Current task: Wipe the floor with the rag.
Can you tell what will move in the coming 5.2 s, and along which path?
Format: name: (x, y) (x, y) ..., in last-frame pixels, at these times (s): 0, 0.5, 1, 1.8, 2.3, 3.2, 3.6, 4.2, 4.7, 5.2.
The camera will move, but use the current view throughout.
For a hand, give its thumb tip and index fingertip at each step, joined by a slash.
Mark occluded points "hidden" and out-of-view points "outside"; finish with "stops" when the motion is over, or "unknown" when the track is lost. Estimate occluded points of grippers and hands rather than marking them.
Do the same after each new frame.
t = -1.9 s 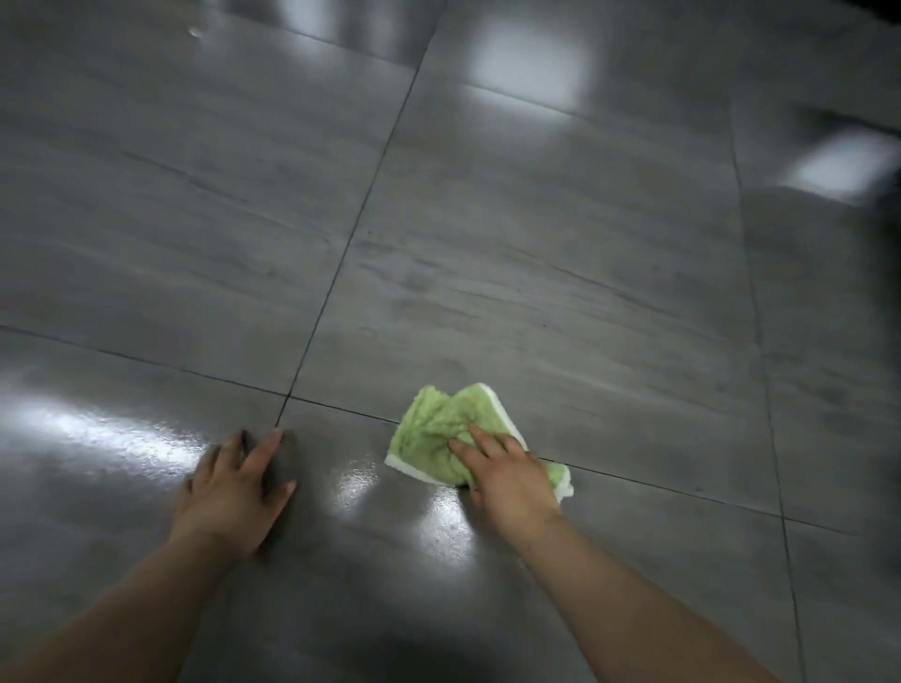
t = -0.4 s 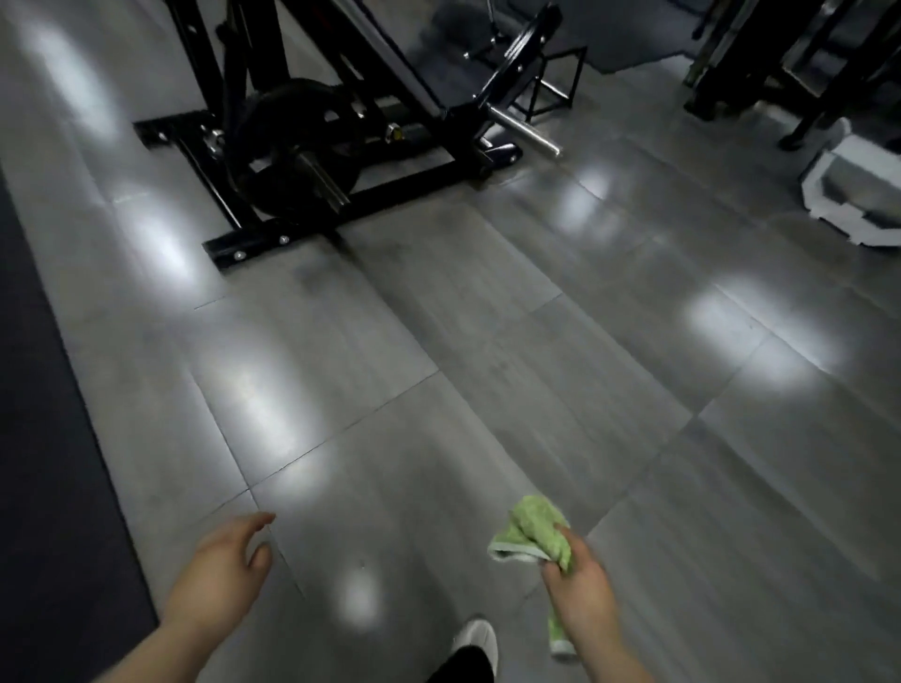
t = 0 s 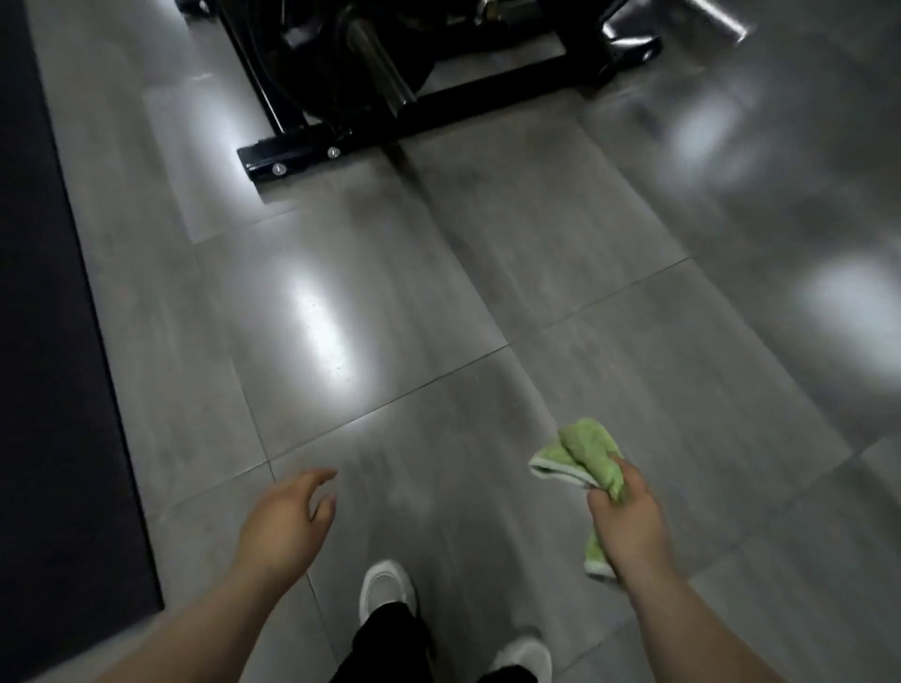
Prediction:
green rag with white trim: (588, 468) (525, 412) (450, 404) (434, 373) (428, 307) (238, 338) (409, 271) (443, 356) (367, 408) (452, 374)
left hand: (328, 493)/(330, 471) (391, 416)/(375, 390) (392, 427)/(364, 393) (374, 407)/(361, 396) (302, 391)/(276, 390) (293, 384)/(279, 387) (292, 385)/(277, 388) (298, 390)/(272, 379) (321, 485)/(276, 473) (322, 499)/(282, 470)
right hand: (589, 481)/(596, 455) (506, 415)/(525, 400) (428, 409)/(442, 393) (430, 394)/(429, 372) (402, 310)/(427, 297) (241, 356)/(224, 341) (396, 284)/(418, 264) (436, 377)/(447, 360) (355, 431)/(355, 409) (452, 402)/(456, 382)

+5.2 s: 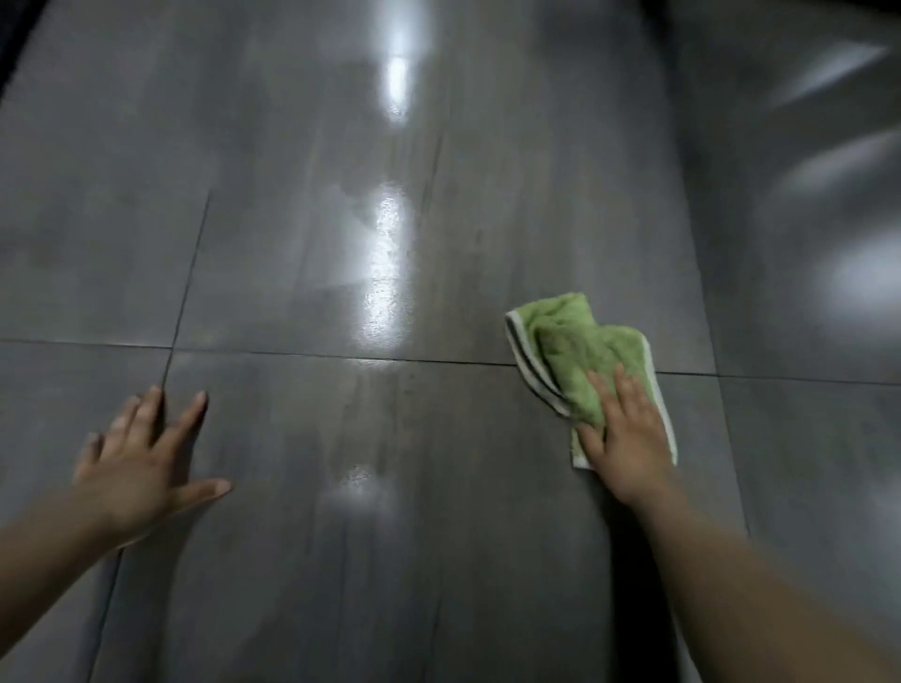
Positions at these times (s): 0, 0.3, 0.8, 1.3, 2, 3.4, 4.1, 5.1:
green rag with white trim: (591, 373) (552, 396) (819, 476) (657, 325) (788, 465) (513, 424) (550, 584) (542, 507)
left hand: (233, 478)/(192, 380) (260, 464)/(251, 387) (619, 424)/(585, 344) (617, 363)/(572, 337) (626, 360)/(583, 333) (366, 482)/(336, 365) (354, 453)/(358, 378) (373, 434)/(366, 390)
right hand: (570, 427)/(583, 392) (482, 427)/(516, 385) (824, 515)/(835, 488) (640, 354)/(636, 332) (729, 475)/(762, 487) (465, 445)/(494, 402) (469, 610)/(493, 560) (520, 584)/(510, 539)

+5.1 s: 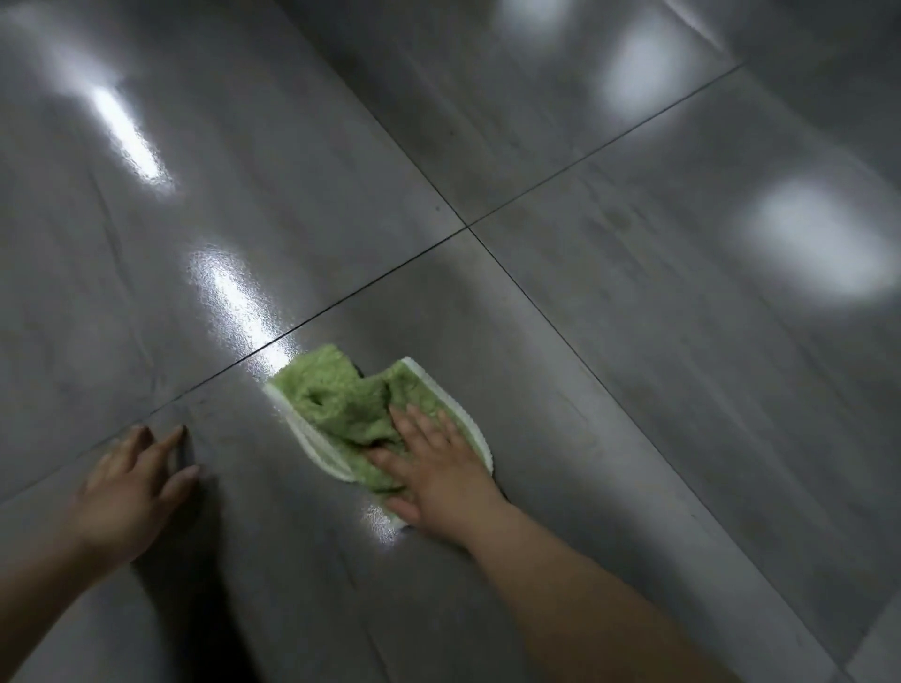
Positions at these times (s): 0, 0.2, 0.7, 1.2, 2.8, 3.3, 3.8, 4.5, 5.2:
green rag with white trim: (373, 423) (373, 429) (387, 432) (399, 397) (344, 222) (454, 310) (551, 402) (669, 318) (782, 492)
left hand: (192, 473)/(174, 441) (298, 413)/(287, 342) (303, 407)/(299, 405) (272, 443)/(256, 447) (121, 434)/(60, 387) (154, 430)/(105, 381) (447, 340)/(428, 317) (597, 354)/(566, 323) (584, 353)/(579, 316)
right hand: (381, 492)/(369, 465) (408, 429)/(406, 416) (423, 374)/(428, 361) (522, 292)/(527, 285) (315, 237)/(327, 209) (446, 349)/(433, 321) (554, 453)/(526, 414) (634, 312)/(650, 282) (735, 473)/(756, 453)

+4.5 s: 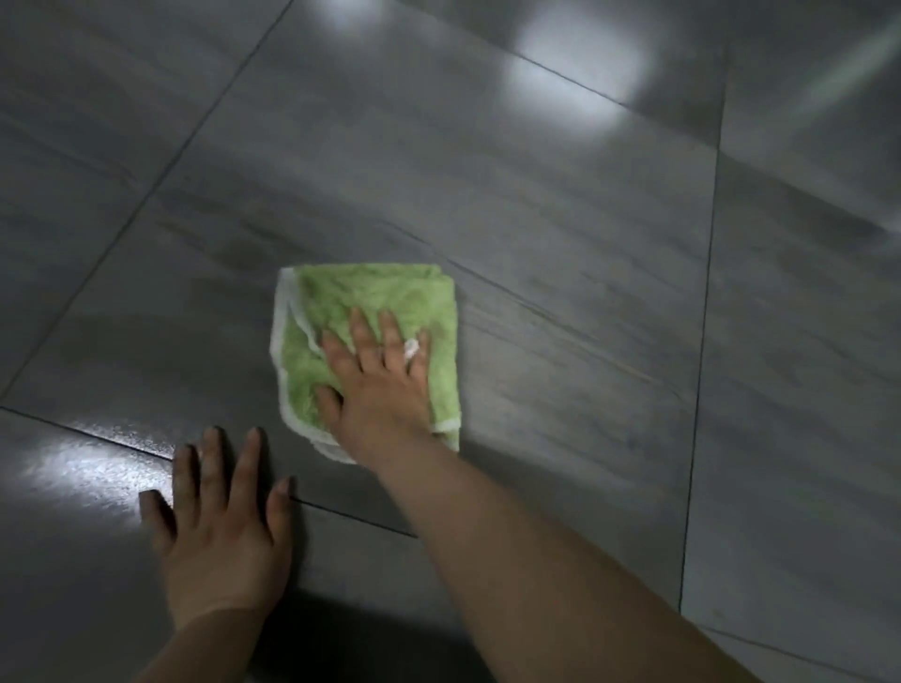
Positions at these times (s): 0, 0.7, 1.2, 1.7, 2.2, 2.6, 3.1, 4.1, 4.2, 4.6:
green rag with white trim: (369, 352) (563, 487) outside outside outside (210, 627) outside outside outside outside
left hand: (284, 477)/(250, 430) (280, 472)/(252, 421) (273, 633)/(263, 534) (268, 646)/(264, 520) outside outside outside outside outside outside
right hand: (319, 376)/(325, 317) (509, 507)/(531, 443) outside outside outside outside/(208, 551) outside outside outside outside

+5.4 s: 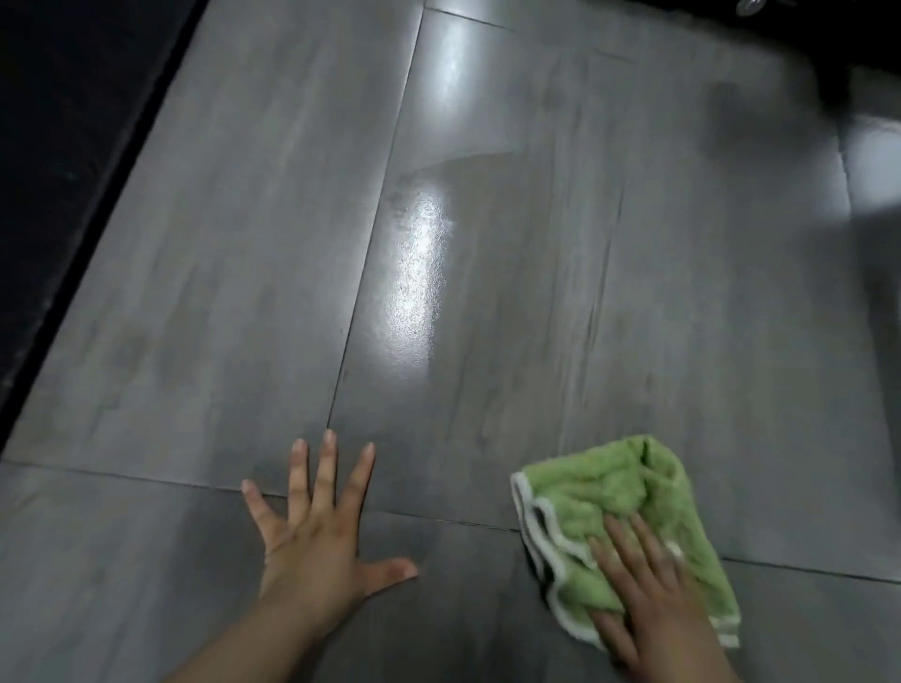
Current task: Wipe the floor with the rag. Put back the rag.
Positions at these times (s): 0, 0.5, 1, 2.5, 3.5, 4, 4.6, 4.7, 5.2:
green rag with white trim: (622, 538) (438, 328) (797, 571) hidden hidden hidden hidden hidden hidden
left hand: (427, 567)/(375, 467) (396, 499)/(360, 462) (410, 505)/(368, 467) unknown
right hand: (582, 580)/(573, 503) (403, 386)/(400, 321) (694, 584)/(736, 543) unknown

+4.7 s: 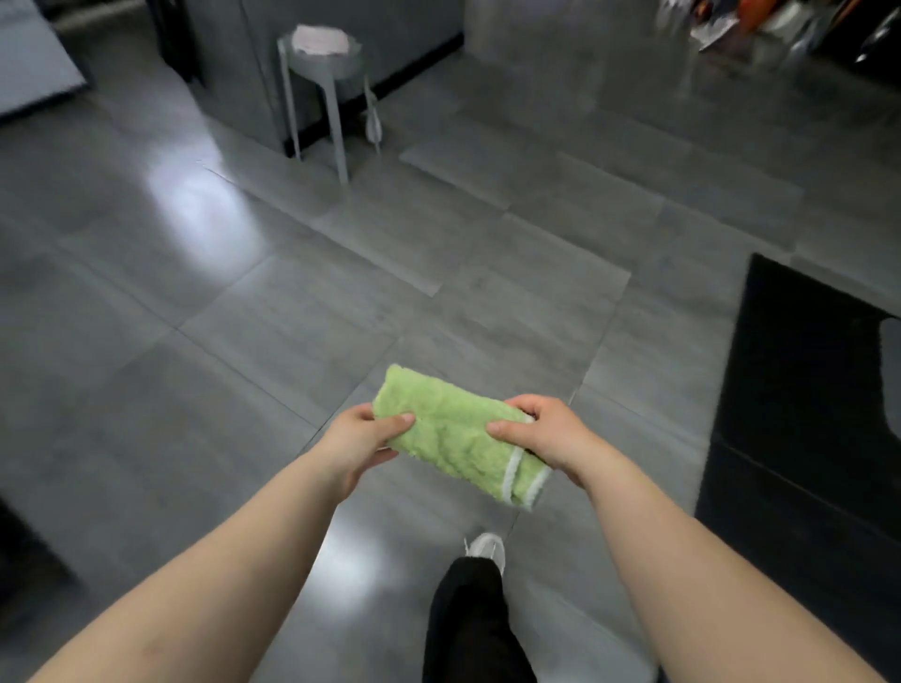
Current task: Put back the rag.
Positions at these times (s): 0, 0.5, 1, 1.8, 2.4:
green rag with white trim: (459, 435) (418, 167) (385, 50) outside (314, 36)
left hand: (411, 416)/(414, 413) (381, 167)/(384, 162) (358, 47)/(359, 41) outside (320, 33)/(305, 37)
right hand: (482, 428)/(488, 418) (434, 159)/(437, 148) (398, 45)/(398, 42) outside (329, 36)/(325, 49)

